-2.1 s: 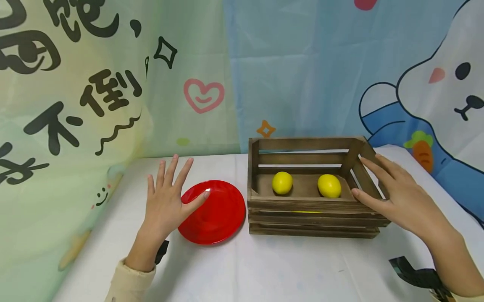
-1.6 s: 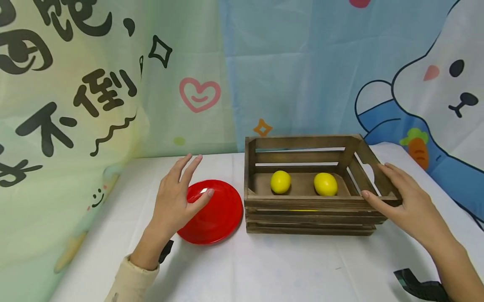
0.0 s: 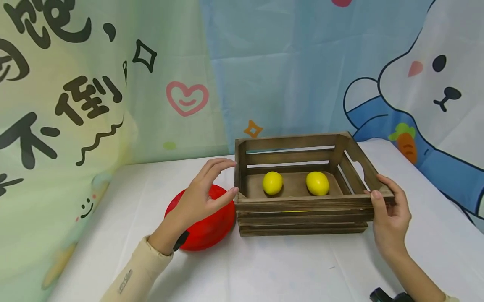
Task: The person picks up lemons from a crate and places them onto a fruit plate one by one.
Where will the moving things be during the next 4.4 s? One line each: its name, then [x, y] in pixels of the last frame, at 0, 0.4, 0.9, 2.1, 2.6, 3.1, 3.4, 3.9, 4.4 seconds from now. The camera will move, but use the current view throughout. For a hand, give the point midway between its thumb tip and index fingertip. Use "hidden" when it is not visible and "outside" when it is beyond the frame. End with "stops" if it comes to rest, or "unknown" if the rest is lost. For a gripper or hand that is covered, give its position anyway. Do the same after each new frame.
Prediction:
left hand: [246, 176] [256, 177] [268, 183] [287, 161] [293, 167] [298, 169] [295, 173] [291, 182] [283, 189]

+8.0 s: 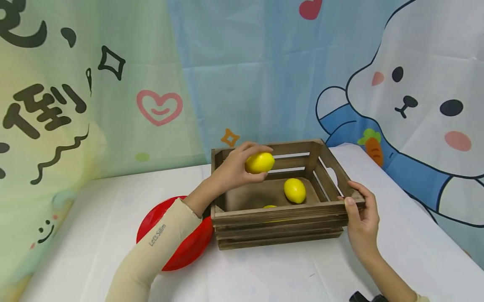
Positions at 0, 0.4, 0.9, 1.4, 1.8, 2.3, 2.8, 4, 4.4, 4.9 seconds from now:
yellow lemon: [260, 163] [261, 172] [258, 177] [248, 176] [236, 177] [220, 182] [196, 186] [174, 204] [168, 210] [166, 211]
left hand: [277, 162] [279, 171] [277, 176] [266, 176] [255, 177] [237, 182] [215, 184] [195, 201] [188, 206] [184, 208]

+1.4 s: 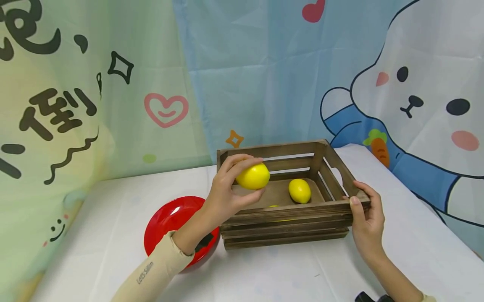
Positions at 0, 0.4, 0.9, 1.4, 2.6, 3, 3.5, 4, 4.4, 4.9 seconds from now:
yellow lemon: [253, 175] [241, 176] [224, 181] [201, 185] [179, 203] [174, 209] stops
left hand: [271, 175] [260, 177] [242, 182] [220, 184] [200, 201] [194, 206] [189, 208] [188, 207] stops

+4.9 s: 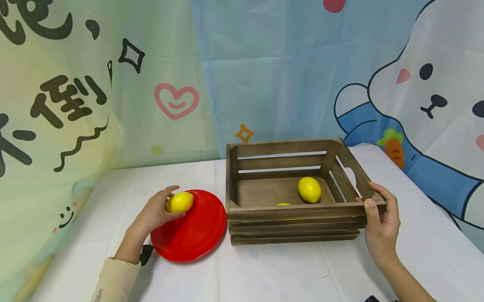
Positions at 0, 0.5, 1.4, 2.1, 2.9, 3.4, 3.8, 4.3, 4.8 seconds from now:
left hand: [194, 199] [195, 197] [197, 187] [218, 177] [261, 184] [278, 179] [285, 177] [304, 183] [303, 198]

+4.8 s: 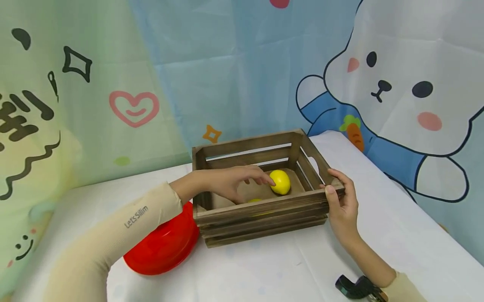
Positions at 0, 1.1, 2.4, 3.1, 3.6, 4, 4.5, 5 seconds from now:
yellow lemon: [256, 202] [256, 202] hidden [267, 186] [268, 176] [263, 171] [258, 180] [240, 181]

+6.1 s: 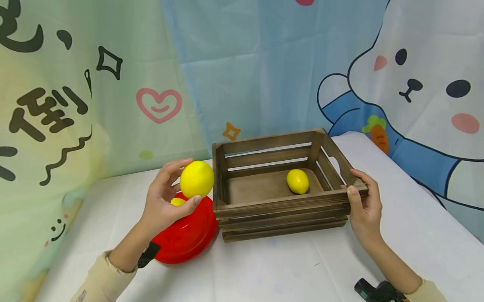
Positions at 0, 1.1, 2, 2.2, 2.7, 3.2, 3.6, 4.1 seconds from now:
yellow lemon: [197, 180] [161, 203] [161, 225] [162, 226] [164, 223] [167, 225] stops
left hand: [209, 179] [175, 198] [177, 218] [178, 218] [178, 218] [179, 214] [177, 210] [178, 203]

